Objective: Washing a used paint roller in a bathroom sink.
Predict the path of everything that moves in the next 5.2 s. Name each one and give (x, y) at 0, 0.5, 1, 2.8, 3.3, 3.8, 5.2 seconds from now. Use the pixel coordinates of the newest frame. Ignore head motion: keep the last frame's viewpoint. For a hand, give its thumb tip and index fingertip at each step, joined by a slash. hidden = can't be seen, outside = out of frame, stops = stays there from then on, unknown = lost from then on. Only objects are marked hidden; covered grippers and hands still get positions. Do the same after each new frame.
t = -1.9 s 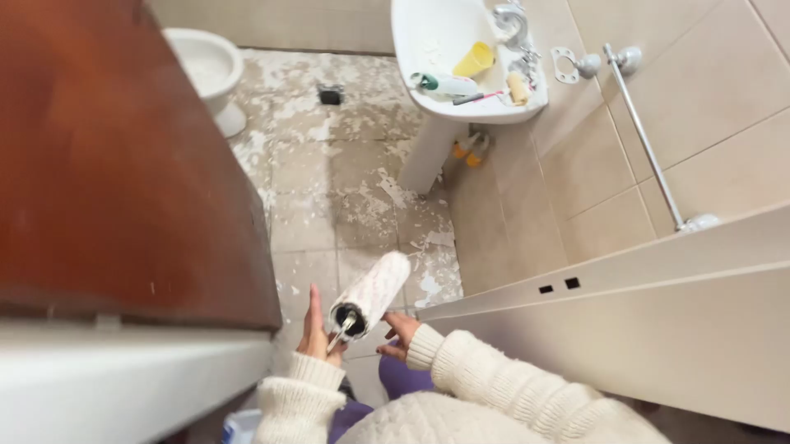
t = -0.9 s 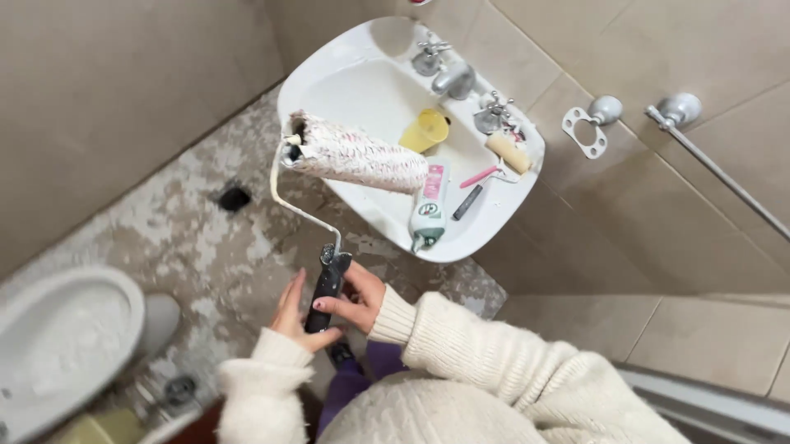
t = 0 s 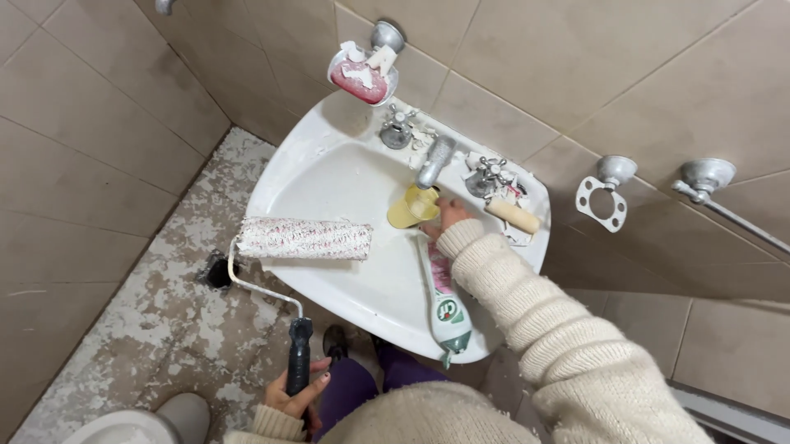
large paint roller with black handle: (302, 242) (285, 220) (301, 213) hidden hidden (326, 175) hidden
yellow plastic cup: (413, 206) (409, 201) (434, 237) (473, 308) stops
white cleaner bottle with green cap: (446, 302) (446, 302) (446, 302) (446, 302) (446, 302) (446, 302) (456, 330)
left hand: (322, 376)/(321, 365) (283, 352)/(288, 343) (260, 337)/(261, 334) unknown
right hand: (423, 228)/(439, 204) (398, 204)/(448, 191) (423, 246)/(487, 232) (462, 304)/(484, 312) (458, 324)/(481, 335) (494, 370)/(519, 357) (477, 329)/(471, 340)

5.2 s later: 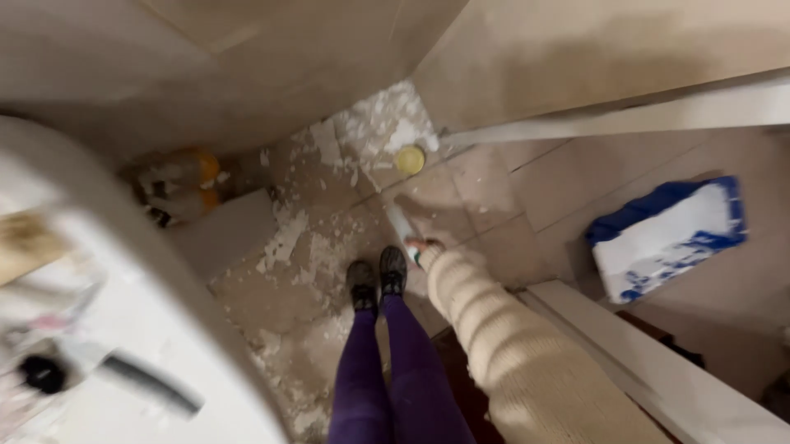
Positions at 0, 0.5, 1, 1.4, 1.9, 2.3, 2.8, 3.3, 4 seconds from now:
large paint roller with black handle: hidden hidden outside outside outside (10, 391) (19, 380) outside outside
white cleaner bottle with green cap: (404, 231) (387, 186) (378, 204) (378, 204) hidden hidden hidden hidden hidden
pink razor: (79, 315) (79, 315) (79, 315) (79, 315) (72, 302) (93, 331) hidden hidden hidden
right hand: (419, 211)/(429, 218) (387, 189)/(404, 186) (369, 304)/(382, 284) outside/(111, 410) (56, 392)/(26, 373) (62, 360)/(58, 340) unknown

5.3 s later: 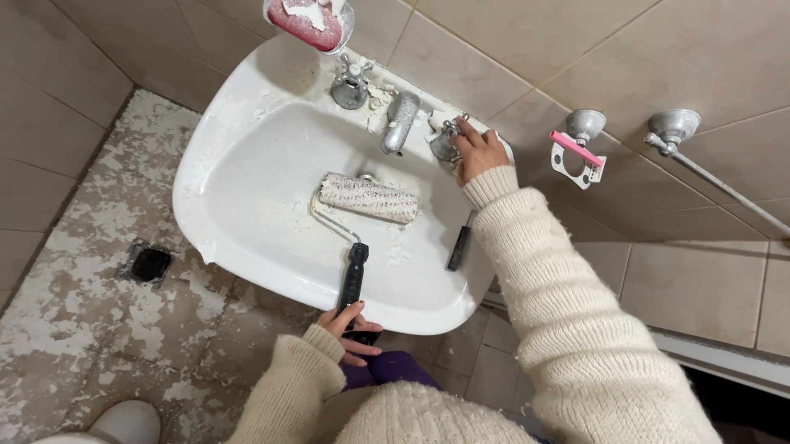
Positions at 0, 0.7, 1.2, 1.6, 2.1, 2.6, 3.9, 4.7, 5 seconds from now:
large paint roller with black handle: (368, 201) (376, 200) (369, 205) (307, 194) (359, 203) (365, 194) (357, 189) (365, 182) (361, 177)
left hand: (358, 302)/(361, 321) (346, 292)/(358, 301) (336, 302)/(349, 309) (294, 334)/(310, 335) (330, 311)/(339, 318) (330, 283)/(336, 296) (336, 292)/(341, 306) (347, 283)/(351, 298) (347, 282)/(352, 296)
right hand: (468, 167)/(454, 142) (460, 160)/(466, 140) (442, 143)/(460, 129) (452, 157)/(445, 134) (449, 158)/(454, 135) (459, 165)/(448, 131) (373, 210)/(367, 180) (383, 211)/(373, 180) (382, 203)/(365, 174)

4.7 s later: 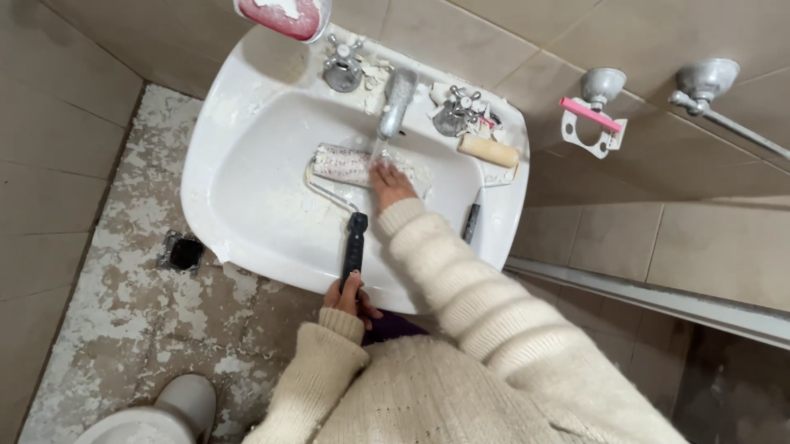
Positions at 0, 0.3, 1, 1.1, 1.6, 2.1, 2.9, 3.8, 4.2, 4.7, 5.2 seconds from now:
large paint roller with black handle: (365, 169) (361, 163) (364, 174) (364, 174) (364, 171) (370, 172) (367, 175) (371, 182) (366, 182) (366, 196) (363, 187)
left hand: (355, 274)/(361, 287) (355, 272)/(362, 285) (357, 276)/(364, 290) (356, 277)/(363, 290) (362, 273)/(370, 283) (366, 272)/(374, 282) (364, 272)/(371, 283) (363, 284)/(369, 294) (351, 285)/(354, 294) (330, 297)/(329, 305) (328, 291)/(320, 292)
right hand: (388, 196)/(375, 164) (386, 187)/(367, 158) (391, 185)/(386, 160) (393, 184)/(387, 162) (389, 186)/(394, 163) (406, 175)/(400, 159) (399, 175)/(406, 164) (378, 181)/(388, 161) (391, 188)/(390, 180) (310, 182)/(341, 162) (299, 176)/(348, 158)

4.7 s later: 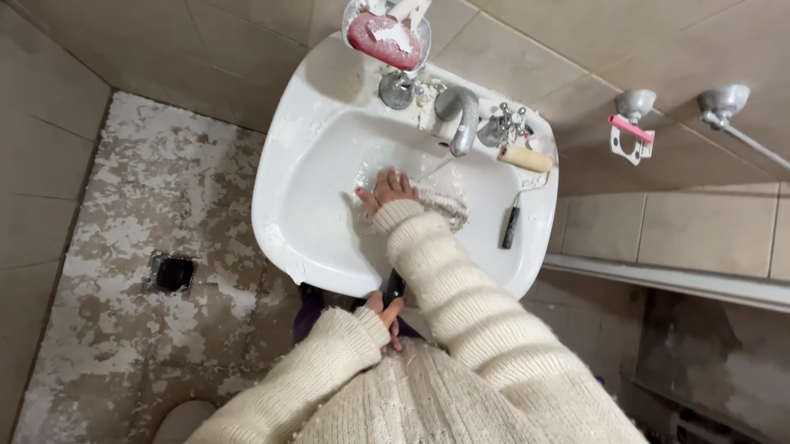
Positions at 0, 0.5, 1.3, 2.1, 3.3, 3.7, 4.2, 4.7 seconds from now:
large paint roller with black handle: (422, 201) (421, 193) (410, 178) (416, 175) (413, 182) (407, 188) (422, 183) (422, 190)
left hand: (402, 298)/(395, 306) (395, 294)/(383, 295) (398, 289)/(395, 299) (401, 286)/(396, 299) (417, 292)/(411, 307) (413, 283)/(415, 299) (425, 268)/(424, 284) (424, 272)/(423, 288)
right hand: (366, 192)/(388, 169) (361, 186)/(400, 166) (405, 199)/(432, 179) (401, 198)/(426, 171) (407, 199)/(430, 176) (413, 216)/(436, 189) (396, 191)/(411, 168) (387, 205)/(401, 174)

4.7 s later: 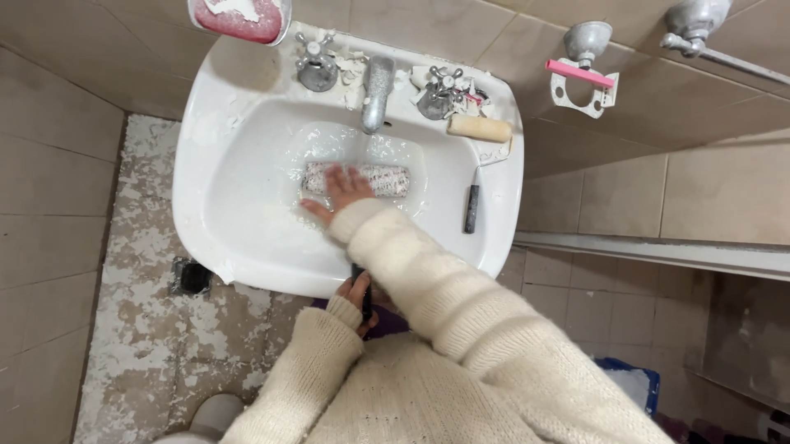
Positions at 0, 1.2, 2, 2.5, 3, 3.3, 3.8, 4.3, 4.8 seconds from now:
large paint roller with black handle: (357, 181) (364, 170) (362, 166) (361, 176) (377, 181) (367, 180) (361, 185) (353, 181) (347, 175)
left hand: (366, 269)/(372, 286) (374, 278)/(379, 272) (367, 262)/(374, 279) (370, 280)/(372, 283) (375, 273)/(377, 289) (369, 271)/(375, 286) (366, 278)/(363, 294) (396, 321)/(462, 273) (464, 433)/(476, 428)
right hand: (308, 201)/(334, 167) (348, 192)/(387, 164) (346, 194)/(369, 164) (326, 188)/(355, 153) (330, 202)/(351, 161) (309, 191)/(337, 159) (346, 204)/(363, 179) (386, 187)/(401, 162) (385, 174)/(393, 153)

